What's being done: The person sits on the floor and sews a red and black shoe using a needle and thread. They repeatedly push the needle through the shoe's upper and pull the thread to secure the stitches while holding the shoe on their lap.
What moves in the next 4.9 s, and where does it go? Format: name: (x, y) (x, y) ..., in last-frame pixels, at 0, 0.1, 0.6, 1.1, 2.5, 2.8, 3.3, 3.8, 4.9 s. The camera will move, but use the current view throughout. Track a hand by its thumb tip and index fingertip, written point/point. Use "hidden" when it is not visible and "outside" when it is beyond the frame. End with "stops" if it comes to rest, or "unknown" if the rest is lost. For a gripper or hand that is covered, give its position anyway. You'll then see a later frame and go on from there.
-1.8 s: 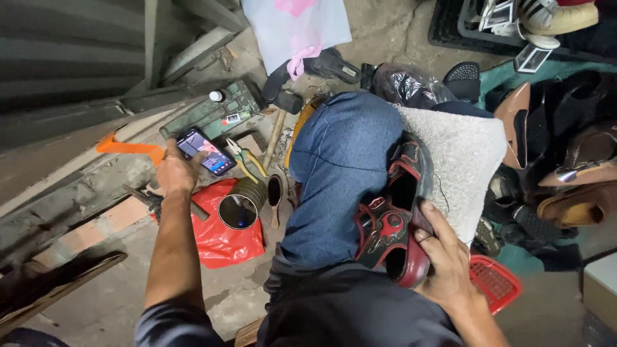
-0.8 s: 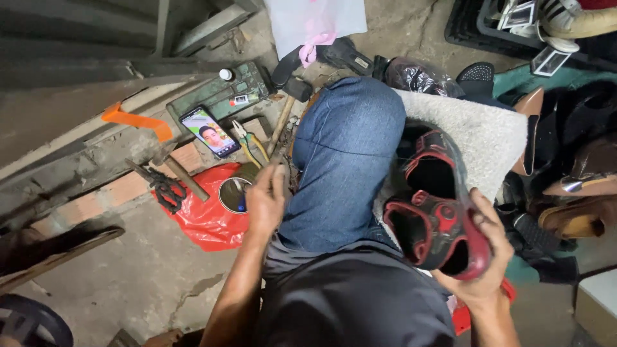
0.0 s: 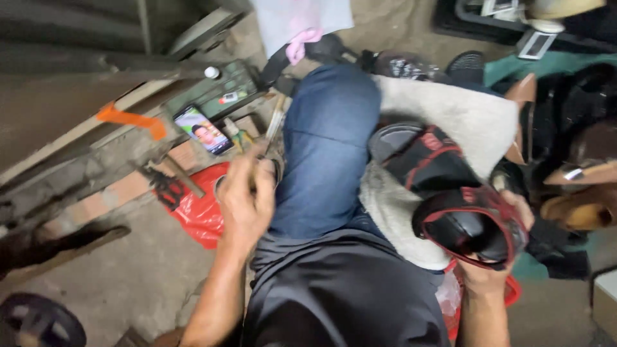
red and black sandal: (451, 195) (452, 195) (444, 198) (431, 204) (438, 203) stops
stitching awl needle: hidden hidden hidden (221, 204) (240, 184) (238, 199) (252, 194) (281, 184) (305, 194)
flat silver metal blade: hidden hidden hidden hidden hidden hidden (259, 194) (326, 184) (327, 181)
left hand: (265, 165)/(264, 145) (228, 163)/(224, 148) (240, 205)/(237, 199) (225, 213)/(228, 204) (243, 196)/(237, 181) (237, 206)/(232, 193) (224, 209)/(238, 188) (278, 208)/(274, 184) (289, 210)/(301, 197)
right hand: (453, 252)/(512, 196) (454, 248)/(513, 195) (456, 245)/(511, 201) (459, 244)/(497, 198) (487, 269)/(532, 203) (604, 279)/(600, 274) (273, 226)/(263, 183) (326, 203)/(337, 195) (332, 198)/(341, 200)

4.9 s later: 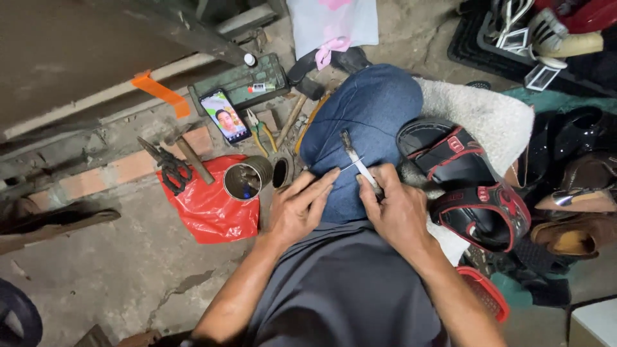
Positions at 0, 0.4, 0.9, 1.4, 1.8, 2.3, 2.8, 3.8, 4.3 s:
stitching awl needle: (342, 171) (338, 173) (265, 182) (223, 187) (222, 188) (227, 180) (428, 187) (446, 168) (446, 167)
flat silver metal blade: (360, 164) (358, 164) (312, 199) (211, 180) hidden hidden hidden hidden hidden
left hand: (325, 185)/(339, 173) (319, 190)/(332, 178) (299, 204)/(300, 187) (229, 193)/(229, 195) (224, 194)/(224, 197) (232, 188)/(230, 184) (388, 212)/(416, 191) (418, 195)/(445, 171) (419, 195)/(445, 170)
right hand: (363, 180)/(371, 182) (363, 180)/(370, 181) (331, 209)/(327, 200) (436, 270)/(448, 255) (439, 233)/(524, 209) (459, 227)/(517, 202) (472, 241)/(527, 209) (460, 239)/(517, 210) (458, 239)/(515, 212)

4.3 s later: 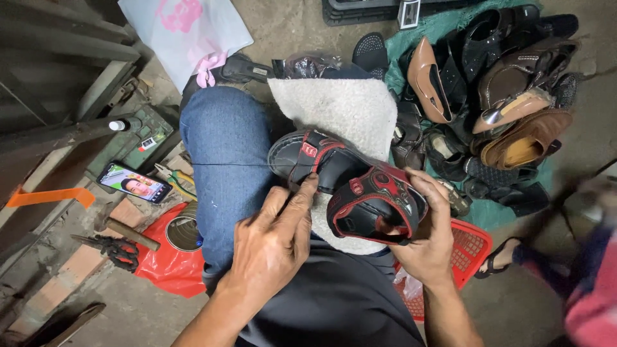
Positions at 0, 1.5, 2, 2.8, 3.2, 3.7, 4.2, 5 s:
red and black sandal: (349, 183) (306, 205) (309, 211) (293, 205) (304, 208) (298, 211) (312, 206) (305, 215)
stitching awl needle: (315, 171) (275, 180) (279, 175) (286, 166) (305, 165) (300, 164) hidden hidden
black sewing thread: (231, 164) (231, 164) (231, 164) (231, 164) (231, 164) (230, 155) (229, 157) (218, 164)
left hand: (302, 209)/(312, 177) (249, 201)/(269, 182) (262, 197)/(282, 179) (274, 180)/(278, 169) (289, 188)/(293, 165) (291, 179)/(289, 166) (301, 175)/(299, 163) (293, 173)/(299, 174)
right hand: (372, 226)/(412, 179) (290, 275)/(299, 215) (295, 277)/(296, 217) (335, 185)/(329, 170) (337, 183)/(338, 172) (374, 179)/(369, 166) (345, 187)/(339, 172) (334, 179)/(329, 153)

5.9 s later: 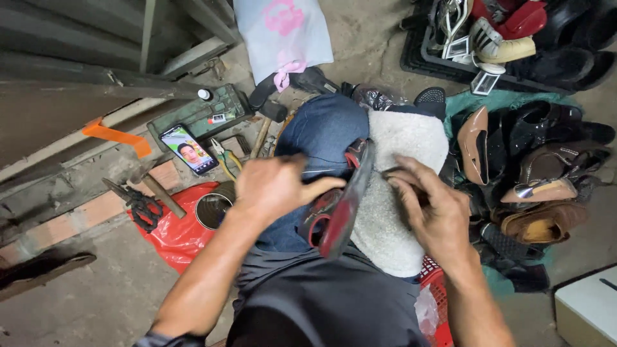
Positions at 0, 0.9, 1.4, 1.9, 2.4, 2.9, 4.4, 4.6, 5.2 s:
red and black sandal: (342, 200) (349, 207) (349, 207) (349, 207) (349, 207) (385, 204) (368, 203) (371, 201) (383, 204)
stitching awl needle: (310, 173) (301, 180) (316, 176) (345, 184) (354, 186) (344, 177) (144, 194) hidden hidden
black sewing thread: (323, 159) (319, 164) (321, 163) (314, 159) (314, 159) (297, 159) (310, 171) (303, 172) (290, 184)
left hand: (341, 188)/(290, 181) (304, 189)/(295, 196) (315, 183)/(310, 188) (331, 188)/(340, 177) (342, 188)/(340, 184) (361, 177)/(351, 176) (168, 204)/(145, 205) (217, 186)/(206, 178) (352, 218)/(374, 189)
right hand: (394, 188)/(400, 155) (453, 243)/(437, 249) (491, 218)/(487, 207) (380, 194)/(387, 173) (339, 269)/(387, 203) (404, 252)/(414, 204) (377, 263)/(393, 213) (388, 264)/(408, 215) (394, 279)/(401, 230)

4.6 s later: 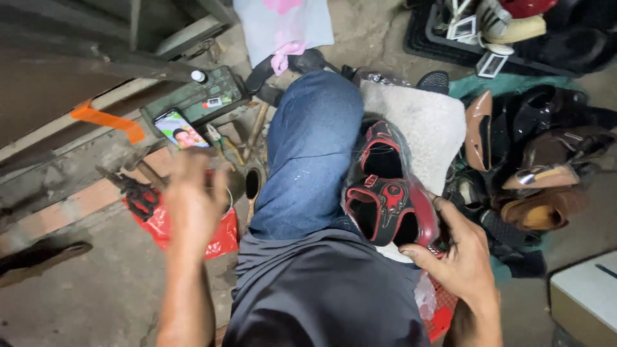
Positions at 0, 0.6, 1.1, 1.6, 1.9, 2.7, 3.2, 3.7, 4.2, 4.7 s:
red and black sandal: (389, 186) (400, 189) (410, 184) (405, 185) (410, 187) stops
black sewing thread: (313, 155) (303, 167) (307, 164) (320, 145) (319, 139) (327, 146) stops
left hand: (223, 168)/(211, 160) (366, 204)/(390, 174) (378, 198)/(404, 167) (286, 152)/(289, 150) (193, 127)/(170, 126) (191, 113)/(162, 114) (193, 114)/(165, 112) (193, 114)/(155, 111) stops
right hand: (402, 252)/(423, 202) (407, 267)/(414, 217) (514, 200)/(493, 215) (410, 241)/(446, 202) (412, 253)/(446, 208) (410, 266)/(455, 225) (412, 268)/(453, 225) (411, 270)/(458, 229) stops

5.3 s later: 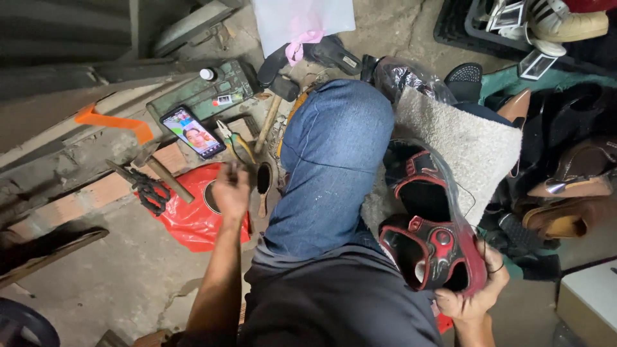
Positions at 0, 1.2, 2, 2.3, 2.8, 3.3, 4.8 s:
red and black sandal: (434, 220) (434, 223) (422, 219) (424, 222) (426, 223) (426, 219) (414, 233)
stitching awl needle: hidden (420, 235) (434, 217) (432, 217) (430, 216) (425, 210) hidden
black sewing thread: (337, 167) (319, 165) (315, 167) (318, 169) (319, 171) (317, 165) hidden
left hand: (241, 173)/(236, 164) (379, 260)/(408, 238) (395, 249)/(426, 226) (393, 250)/(424, 226) (394, 247)/(422, 222) (388, 241)/(418, 214) (388, 219)/(424, 203)
right hand: (438, 293)/(484, 250) (482, 259)/(475, 241) (470, 259)/(467, 246) (462, 264)/(468, 241) (464, 264)/(467, 243) (441, 254)/(466, 237) (409, 284)/(444, 227)

